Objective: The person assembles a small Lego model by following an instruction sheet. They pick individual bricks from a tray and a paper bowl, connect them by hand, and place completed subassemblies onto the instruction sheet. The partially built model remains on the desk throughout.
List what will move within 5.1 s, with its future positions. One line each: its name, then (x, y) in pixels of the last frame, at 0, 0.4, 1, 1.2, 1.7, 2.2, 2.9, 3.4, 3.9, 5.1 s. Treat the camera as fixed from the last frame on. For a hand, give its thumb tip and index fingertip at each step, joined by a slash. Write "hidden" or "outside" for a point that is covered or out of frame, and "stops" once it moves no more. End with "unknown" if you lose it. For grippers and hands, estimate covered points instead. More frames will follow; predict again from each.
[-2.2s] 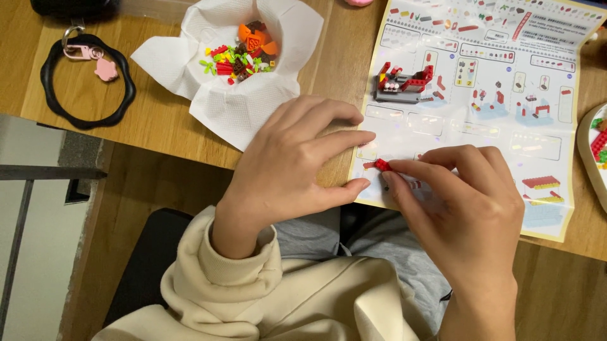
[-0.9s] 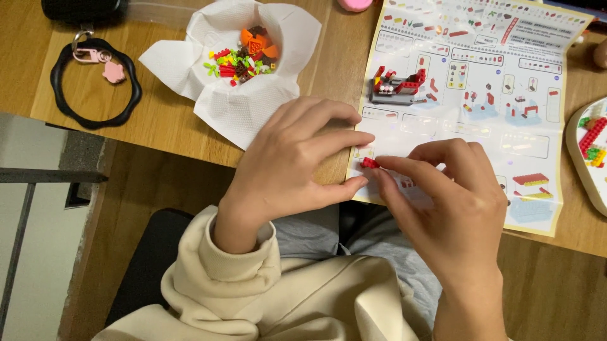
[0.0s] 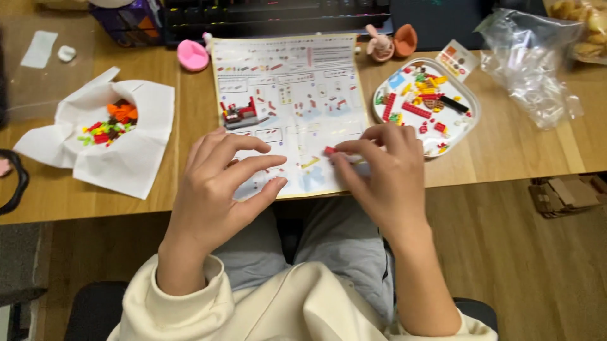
short red brick: (329, 151) (318, 154) (318, 154) (318, 154) (318, 154) (318, 154) (322, 148) (307, 155) (314, 138) hidden
long red plate: (430, 97) (430, 97) (426, 97) (425, 98) (422, 98) (304, 141) (294, 143) (290, 146) (210, 148) (275, 139)
left hand: (283, 177)/(280, 162) (272, 178)/(270, 164) (323, 163)/(331, 148) (325, 153)/(333, 145) (319, 168)/(320, 141) (304, 156)/(303, 132) (292, 153)/(298, 131) (295, 154)/(297, 142) (217, 156)/(218, 146) (277, 149)/(280, 131)
right hand: (335, 155)/(341, 148) (420, 136)/(422, 128) (442, 93)/(440, 87) (432, 102)/(433, 99) (426, 104)/(428, 100) (316, 142)/(313, 132) (325, 150)/(326, 146) (311, 156)/(309, 152) (315, 140)/(321, 135) (296, 137)/(294, 157)

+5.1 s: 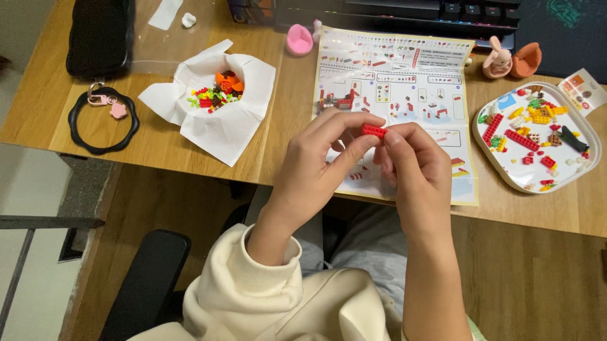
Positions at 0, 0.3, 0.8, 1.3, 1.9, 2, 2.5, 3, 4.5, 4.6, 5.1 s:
long red plate: (375, 131) (378, 134) (375, 142) (368, 151) (366, 152) (364, 150) (350, 127) (360, 136) (379, 147) stops
left hand: (372, 141)/(379, 124) (373, 139)/(377, 130) (368, 149)/(374, 136) (359, 155)/(366, 142) (357, 155)/(366, 144) (353, 153)/(363, 144) (338, 139)/(343, 103) (315, 117)/(321, 62) (462, 204)/(474, 199) (462, 205)/(472, 200) (440, 201)/(462, 194)
right hand: (390, 133)/(381, 153) (390, 136)/(380, 150) (386, 143)/(380, 152) (375, 149)/(371, 155) (366, 152)/(368, 158) (358, 153)/(365, 158) (362, 139)/(362, 135) (377, 144)/(378, 135) (530, 171)/(524, 166) (534, 169)/(528, 163) (583, 168)/(573, 148)

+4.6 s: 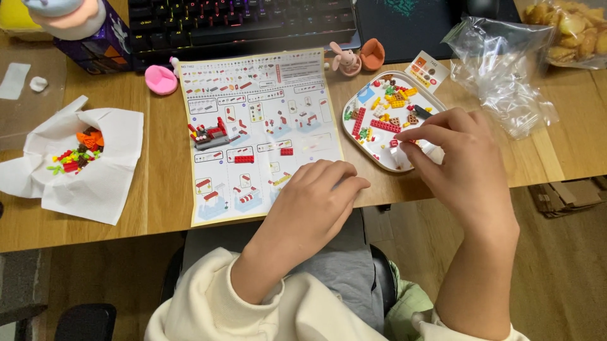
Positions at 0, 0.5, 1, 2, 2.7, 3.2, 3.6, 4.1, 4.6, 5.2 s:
white paper bowl of bricks: (78, 154) (78, 154) (78, 154) (78, 154) (98, 201) (105, 219) (111, 218) (119, 210) (124, 210) (120, 220)
black brick separator tool: (422, 113) (428, 117) (411, 142) (461, 146) stops
left hand: (354, 192)/(361, 185) (338, 192)/(355, 181) (343, 193)/(360, 175) (118, 191)/(29, 150) (149, 219)/(46, 179) (156, 231)/(59, 188) (162, 235)/(68, 188) (166, 230)/(74, 184) (167, 227)/(78, 184) (173, 235)/(82, 188)
right hand: (408, 142)/(404, 138) (448, 131)/(438, 115) (436, 144)/(427, 127) (273, 176)/(267, 169) (141, 212)/(126, 200) (126, 209)/(132, 210) (139, 211)/(146, 203) (146, 192)/(156, 185) (299, 148)/(301, 140) (141, 230)/(140, 227)

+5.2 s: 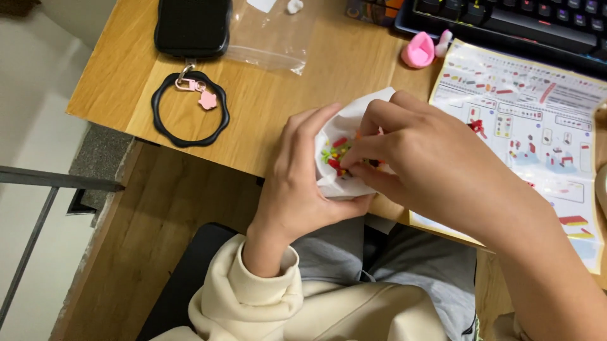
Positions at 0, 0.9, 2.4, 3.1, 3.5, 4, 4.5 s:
white paper bowl of bricks: (346, 153) (353, 147) (366, 140) (365, 148) (364, 138) (339, 94) (342, 102)
left hand: (370, 188)/(336, 108) (369, 183)/(329, 107) (379, 173)/(342, 102) (378, 181)/(351, 118) (376, 162)/(344, 97) (355, 116)/(319, 66) (366, 130)/(319, 75)
right hand: (353, 171)/(347, 167) (518, 142)/(518, 145) (537, 163)/(533, 148) (422, 193)/(420, 167) (411, 184)/(436, 140) outside outside

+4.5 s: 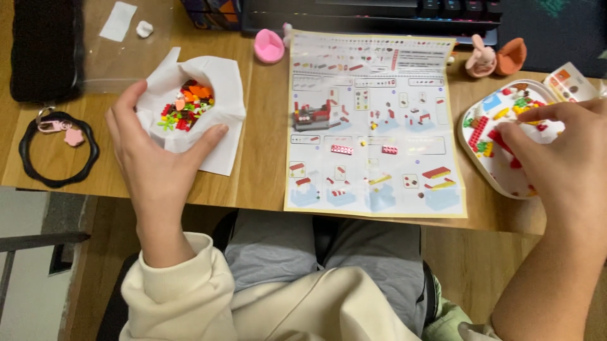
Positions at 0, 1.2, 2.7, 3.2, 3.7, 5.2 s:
white paper bowl of bricks: (187, 106) (170, 135) (170, 135) (170, 135) (170, 135) (223, 161)
black brick separator tool: hidden hidden (529, 183) (518, 194) stops
left hand: (221, 127)/(144, 85) (247, 180)/(244, 173) (450, 259)/(458, 252) (459, 260)/(469, 220) (465, 263)/(475, 226) (217, 202)/(183, 132)
right hand: (504, 124)/(518, 116) (478, 129)/(475, 111) (549, 184)/(546, 173) (550, 180)/(539, 158) (547, 160)/(521, 136) (228, 209)/(242, 136)

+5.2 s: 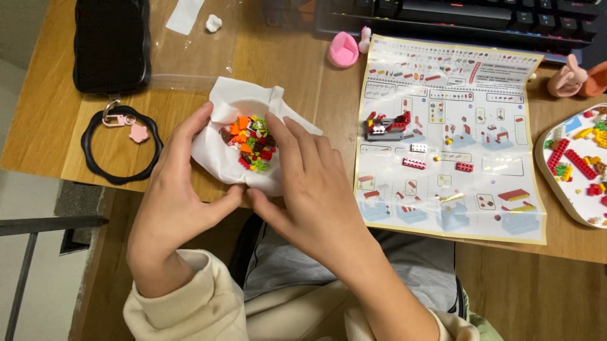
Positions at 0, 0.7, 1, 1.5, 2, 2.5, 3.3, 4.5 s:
white paper bowl of bricks: (249, 142) (269, 156) (274, 158) (275, 162) (230, 111) (247, 111) stops
black brick separator tool: (551, 195) (551, 195) (551, 195) (551, 195) (551, 195) (557, 182) (566, 160) hidden
left hand: (238, 185)/(208, 110) (288, 205)/(238, 110) (291, 203)/(249, 118) (289, 207)/(247, 118) (251, 139)/(184, 84) (238, 140)/(211, 106) (498, 272)/(519, 218) (393, 221)/(394, 187)
right hand: (250, 193)/(270, 118) (306, 205)/(306, 121) (298, 212)/(289, 140) (302, 201)/(293, 180) (395, 148)/(422, 102) (574, 160)/(591, 134) (590, 193)/(562, 166) (525, 162)/(538, 156)

